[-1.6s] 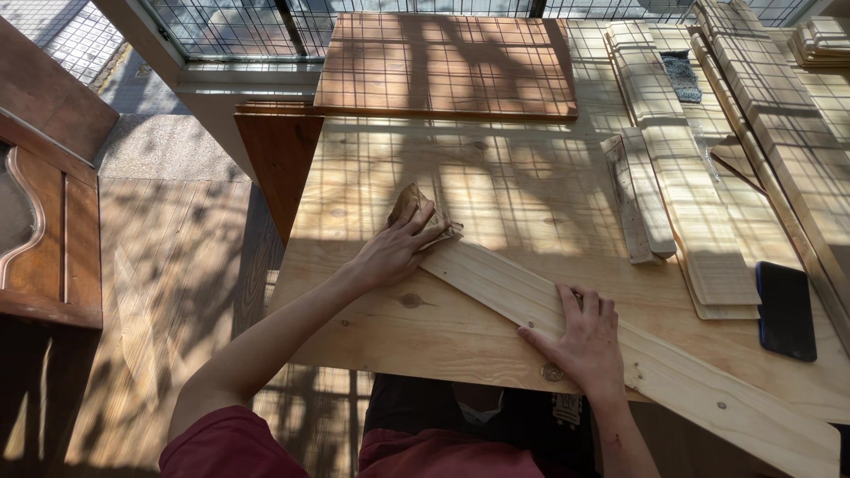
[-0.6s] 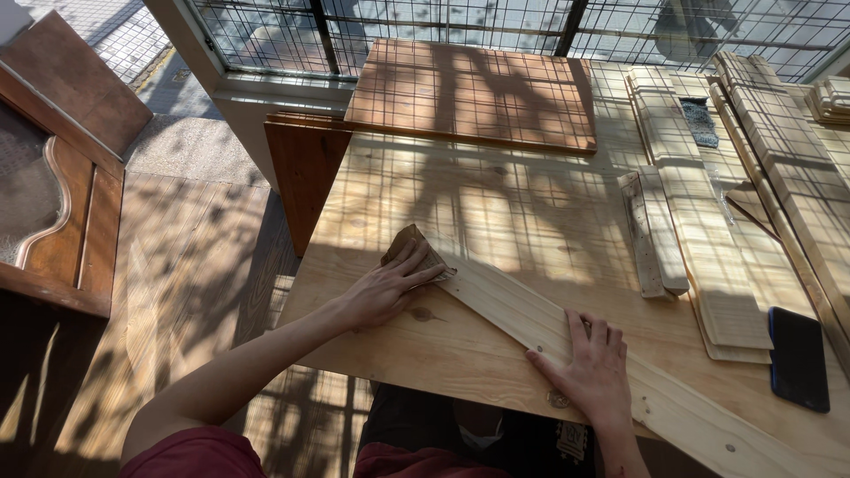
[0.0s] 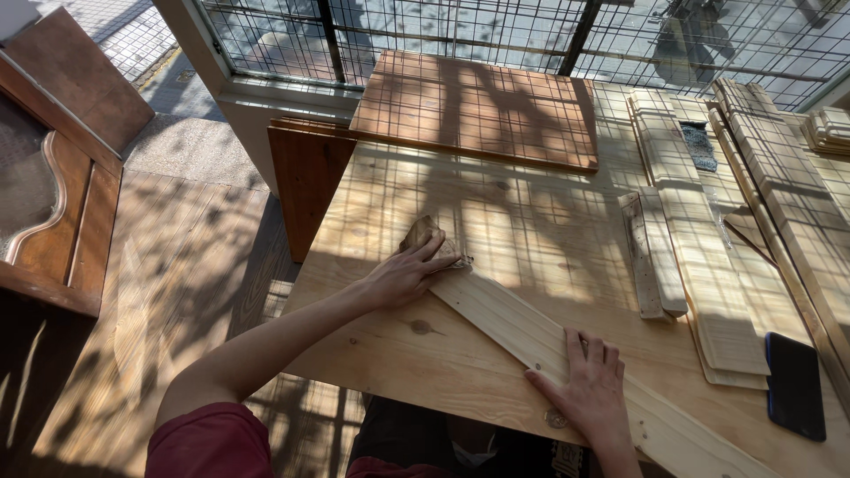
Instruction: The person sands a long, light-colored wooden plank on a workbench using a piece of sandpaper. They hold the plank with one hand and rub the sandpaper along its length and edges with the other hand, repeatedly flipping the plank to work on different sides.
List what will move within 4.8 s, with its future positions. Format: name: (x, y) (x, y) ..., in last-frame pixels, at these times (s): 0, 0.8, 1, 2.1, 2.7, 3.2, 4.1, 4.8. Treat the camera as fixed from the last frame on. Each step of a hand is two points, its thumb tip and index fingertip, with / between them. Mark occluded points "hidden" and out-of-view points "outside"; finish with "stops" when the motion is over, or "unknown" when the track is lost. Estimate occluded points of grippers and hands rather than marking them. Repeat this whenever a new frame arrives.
long light wooden plank: (637, 408) (649, 424) (643, 428) (628, 407) (640, 420) (637, 416) (625, 399) (585, 371)
piece of sandpaper: (434, 244) (440, 278) (443, 253) (455, 281) (446, 264) (432, 264) (466, 301) (434, 268)
left hand: (436, 273)/(460, 254) (447, 314)/(469, 291) (451, 283)/(472, 263) (456, 315)/(482, 291) (460, 300)/(477, 271) (445, 295)/(462, 268) (469, 338)/(494, 316) (444, 304)/(463, 276)
right hand: (528, 374)/(567, 329) (510, 370)/(550, 324) (509, 368)/(548, 322) (512, 369)/(550, 320) (507, 368)/(544, 319) (504, 374)/(544, 321) (501, 361)/(540, 312) (527, 382)/(561, 327)

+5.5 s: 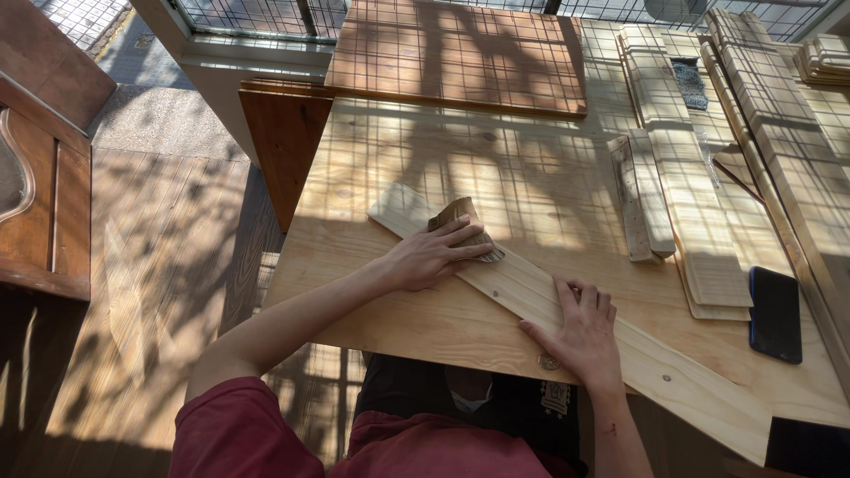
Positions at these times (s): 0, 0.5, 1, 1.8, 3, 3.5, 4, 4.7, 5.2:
long light wooden plank: (579, 319) (577, 317) (576, 314) (539, 305) (514, 293) (465, 268) stops
piece of sandpaper: (464, 230) (496, 280) (477, 237) (438, 225) (487, 267) (466, 251) (492, 281) (487, 262) (497, 289)
left hand: (467, 266)/(492, 248) (490, 319)/(520, 305) (479, 277)/(505, 256) (440, 264)/(464, 242) (482, 301)/(511, 288) (464, 287)/(492, 270) (490, 322)/(519, 299) (486, 302)/(513, 280) (494, 334)/(524, 312)
right hand: (520, 328)/(557, 277) (519, 328)/(556, 276) (516, 326)/(563, 275) (528, 337)/(568, 288) (520, 338)/(555, 281) (505, 328)/(535, 265) (528, 337)/(561, 278) stops

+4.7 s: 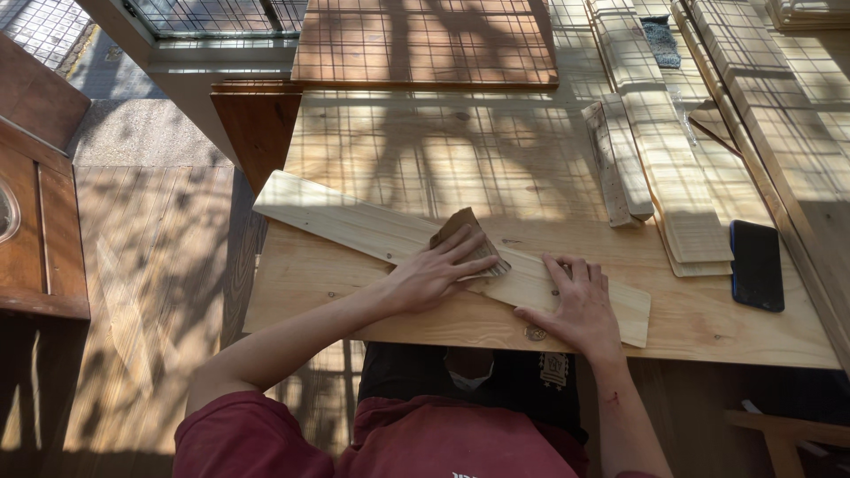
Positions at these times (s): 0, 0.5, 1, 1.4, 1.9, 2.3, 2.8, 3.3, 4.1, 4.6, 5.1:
long light wooden plank: (452, 259) (452, 256) (428, 243) (428, 241) (436, 247) (434, 245) (436, 248) (435, 245) (432, 243) (428, 241) (433, 235)
piece of sandpaper: (469, 244) (481, 269) (459, 235) (486, 261) (485, 255) (475, 244) (497, 271) (507, 267) (592, 281) (575, 281) (685, 295)
left hand: (472, 283)/(496, 259) (481, 314)/(509, 290) (468, 278)/(486, 249) (487, 303)/(511, 279) (487, 298)/(513, 272) (477, 281)/(503, 258) (495, 314)/(524, 287) (490, 308)/(522, 262) (522, 314)/(535, 242) (527, 305)/(530, 242) (524, 288)/(529, 220)
right hand: (516, 315)/(545, 255) (515, 313)/(544, 254) (530, 312)/(559, 255) (524, 311)/(557, 252) (527, 309)/(559, 253) (527, 309)/(556, 250) (526, 308)/(557, 251) (532, 304)/(523, 287) (564, 300)/(565, 268) (548, 307)/(546, 274) (701, 320)/(701, 292)

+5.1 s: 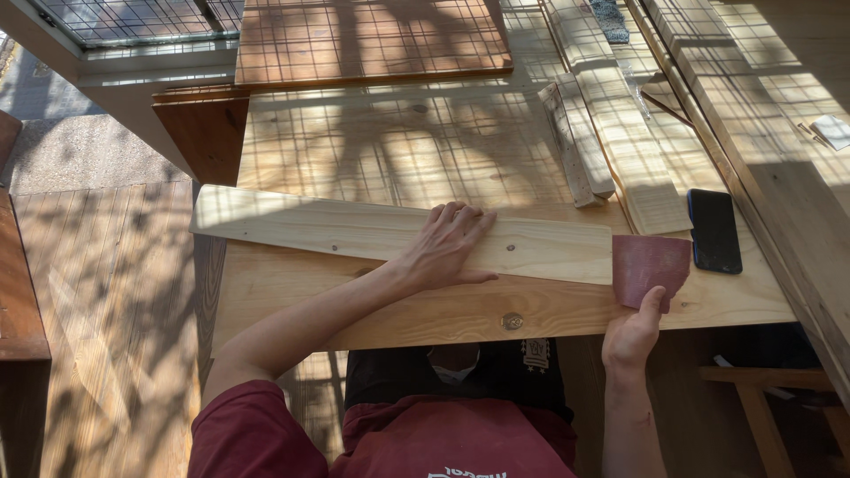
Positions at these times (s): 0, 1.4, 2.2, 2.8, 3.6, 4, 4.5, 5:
long light wooden plank: (398, 236) (339, 253) (329, 249) (328, 251) (321, 263) (311, 233) (335, 213) (339, 210)
piece of sandpaper: (649, 270) (566, 262) (546, 263) (534, 273) (543, 242) (544, 236) stops
left hand: (495, 280)/(493, 211) (513, 312)/(515, 236) (500, 296)/(506, 223) (501, 291)/(506, 215) (498, 331)/(508, 260) (498, 262)/(497, 253) (469, 241)/(485, 234) (489, 231)/(491, 196)
right hand: (665, 293)/(663, 265) (558, 276)/(540, 245) (539, 275)/(532, 245) (535, 282)/(527, 252) (543, 260)/(523, 242) (519, 252)/(522, 232) (526, 258)/(528, 233) (548, 249)/(545, 219)

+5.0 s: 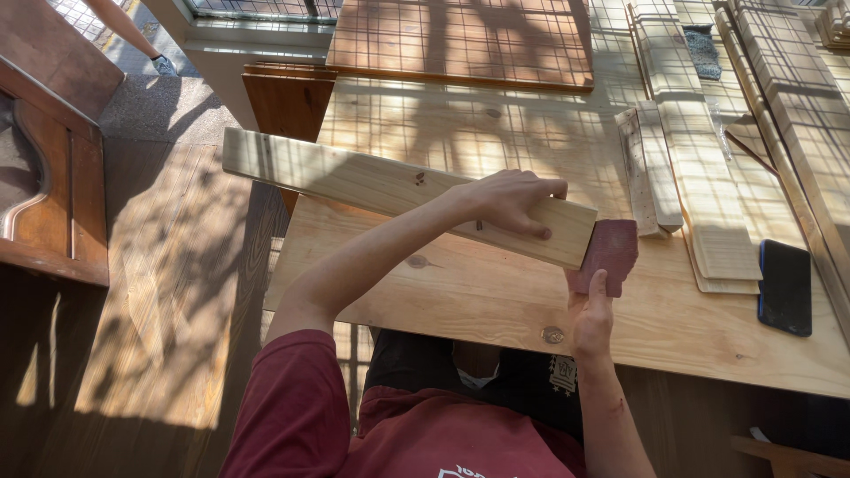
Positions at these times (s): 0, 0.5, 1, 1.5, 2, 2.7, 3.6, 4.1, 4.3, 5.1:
long light wooden plank: (405, 191) (408, 198) (405, 199) (400, 212) (397, 216) (398, 207) (413, 217) (410, 216) (412, 221) (402, 199)
piece of sandpaper: (607, 256) (606, 263) (595, 272) (598, 271) (608, 263) (589, 268) (614, 260) (612, 264) (616, 261) (604, 265)
left hand: (547, 237)/(554, 204) (550, 291)/(568, 214) (552, 290)/(572, 210) (549, 297)/(570, 218) (545, 301)/(565, 222) (553, 284)/(572, 198) (557, 316)/(591, 239) (556, 308)/(590, 231) (557, 319)/(593, 240) (556, 266)/(568, 192)
right hand: (603, 266)/(604, 237) (580, 269)/(578, 248) (572, 279)/(570, 253) (572, 281)/(573, 258) (585, 261)/(586, 264) (590, 281)/(581, 250) (605, 270)/(593, 239) (605, 273)/(587, 240) (603, 275)/(585, 243) (583, 280)/(589, 249)

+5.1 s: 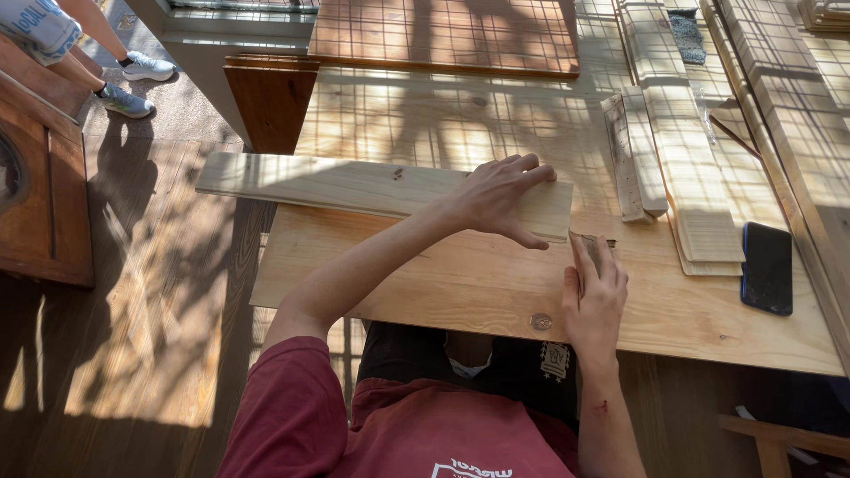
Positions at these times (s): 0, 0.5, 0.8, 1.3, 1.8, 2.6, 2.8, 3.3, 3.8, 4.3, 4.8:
long light wooden plank: (385, 190) (372, 209) (370, 208) (375, 207) (375, 207) (375, 207) (375, 207) (375, 207) (375, 207) (374, 201) (364, 199)
piece of sandpaper: (591, 252) (610, 276) (610, 276) (622, 271) (473, 228) (452, 229) (459, 230) (530, 267) (550, 258) (549, 250) (540, 263)
black smartphone with blue edge: (766, 268) (766, 268) (765, 261) (830, 268) (843, 257) (773, 298) (769, 296) stops
left hand: (543, 255)/(554, 179) (531, 306)/(535, 251) (555, 314)/(576, 251) (613, 285)/(603, 294) (433, 261)/(460, 243) (432, 247)/(447, 240) (432, 248)/(464, 242) (533, 282)/(538, 274) (540, 297)/(534, 295) (474, 282)/(487, 222) (476, 281)/(486, 222)
right hand: (571, 267)/(577, 237) (726, 279)/(781, 256) (732, 282)/(800, 284) (754, 285)/outside (758, 269)/outside (736, 308)/(793, 310) (739, 306)/(797, 308) (540, 283)/(540, 267) (542, 296)/(540, 258) (528, 272)/(533, 239) (509, 289)/(522, 251)

